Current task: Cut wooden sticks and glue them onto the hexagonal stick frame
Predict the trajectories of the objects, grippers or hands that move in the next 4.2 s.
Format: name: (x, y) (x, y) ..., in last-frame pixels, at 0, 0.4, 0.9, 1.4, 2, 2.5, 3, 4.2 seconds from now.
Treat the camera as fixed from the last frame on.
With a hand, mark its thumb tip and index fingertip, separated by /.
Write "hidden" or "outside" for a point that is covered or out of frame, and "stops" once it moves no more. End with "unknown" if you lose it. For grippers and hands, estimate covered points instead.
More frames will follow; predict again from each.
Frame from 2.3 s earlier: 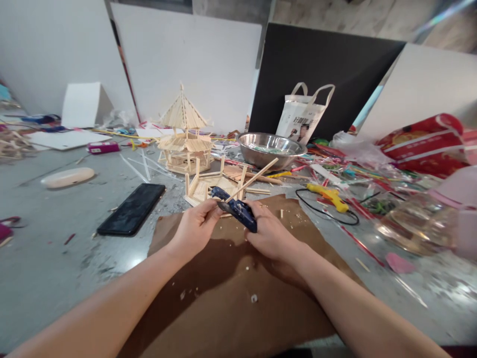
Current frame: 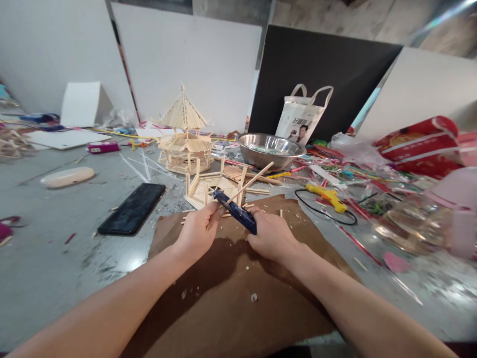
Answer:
dark blue cutting pliers: (237, 211) (237, 210) (237, 212) (240, 210) (239, 210) (240, 214) (270, 189) (291, 209)
long thin wooden stick: (248, 184) (249, 183) (247, 184) (253, 186) (255, 189) (258, 194) (246, 182) (254, 207)
brown work mat: (238, 281) (244, 278) (243, 278) (249, 269) stops
left hand: (223, 210)/(226, 211) (224, 211)/(226, 215) (224, 210)/(226, 215) (227, 214)/(232, 217) (225, 214)/(229, 217) (226, 219)/(228, 225) (225, 209)/(225, 220) (237, 223)/(231, 235)
right hand: (250, 230)/(247, 217) (252, 229)/(247, 212) (251, 229)/(247, 216) (255, 229)/(242, 201) (255, 231)/(240, 203) (260, 232)/(240, 199) (271, 202)/(274, 176) (242, 223)/(237, 218)

